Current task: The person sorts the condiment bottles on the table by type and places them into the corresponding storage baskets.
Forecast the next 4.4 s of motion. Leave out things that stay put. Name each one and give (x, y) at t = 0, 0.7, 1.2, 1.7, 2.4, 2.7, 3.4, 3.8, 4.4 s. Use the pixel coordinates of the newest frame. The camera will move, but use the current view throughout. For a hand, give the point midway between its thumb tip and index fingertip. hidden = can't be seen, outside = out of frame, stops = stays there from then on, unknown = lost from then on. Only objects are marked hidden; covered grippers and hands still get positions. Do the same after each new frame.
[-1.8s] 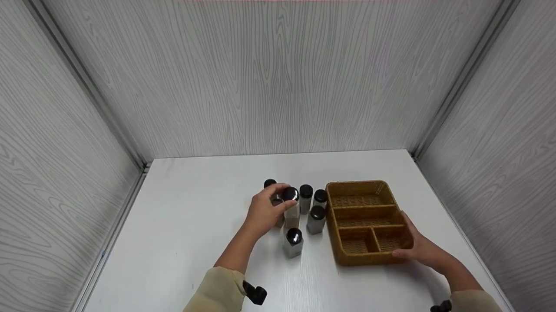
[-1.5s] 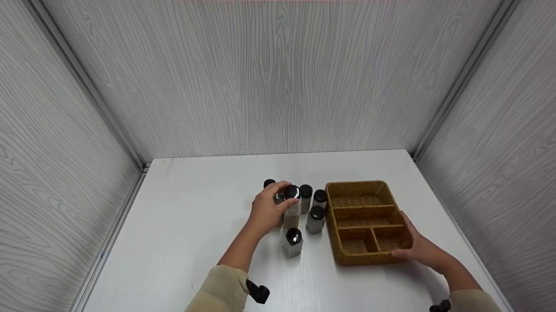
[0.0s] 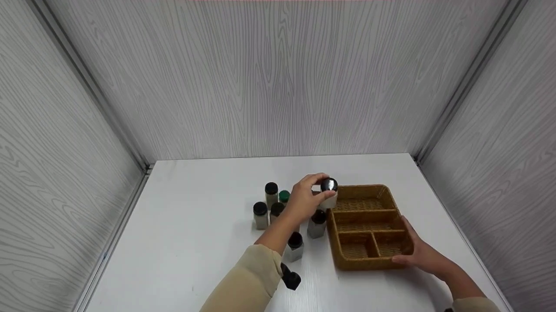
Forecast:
black-capped bottle of white seasoning: (328, 193) (342, 195) (340, 197) stops
left hand: (329, 180) (342, 181) (340, 185) (338, 192) (337, 193) (336, 192) (337, 185) (330, 189) (318, 205)

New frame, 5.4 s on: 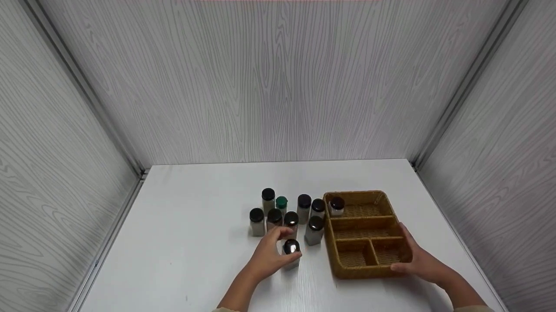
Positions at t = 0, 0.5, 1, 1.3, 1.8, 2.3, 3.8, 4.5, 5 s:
black-capped bottle of pale seasoning: (291, 254) (291, 254) (291, 254) (291, 253) (291, 254) (292, 253) (312, 240) (327, 236) (334, 231)
left hand: (294, 238) (291, 243) (290, 244) (290, 243) (290, 243) (291, 245) (311, 229) (327, 224) (332, 221)

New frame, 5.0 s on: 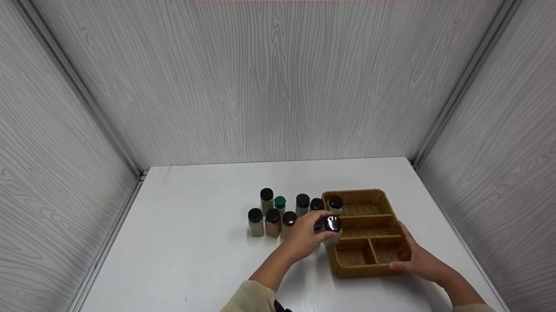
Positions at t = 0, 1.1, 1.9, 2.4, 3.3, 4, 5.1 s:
black-capped bottle of pale seasoning: (332, 231) (340, 222) stops
left hand: (331, 220) (340, 208) (339, 214) (337, 214) (337, 216) (337, 216) (320, 215)

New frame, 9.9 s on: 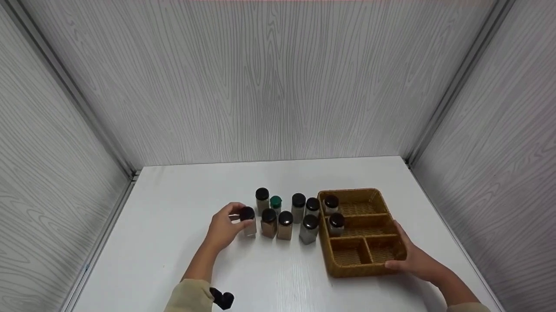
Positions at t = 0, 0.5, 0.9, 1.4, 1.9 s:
black-capped bottle of beige seasoning: (248, 221) (254, 210) (258, 205) (273, 202) (280, 202)
left hand: (246, 210) (253, 200) (257, 193) (271, 191) (280, 190)

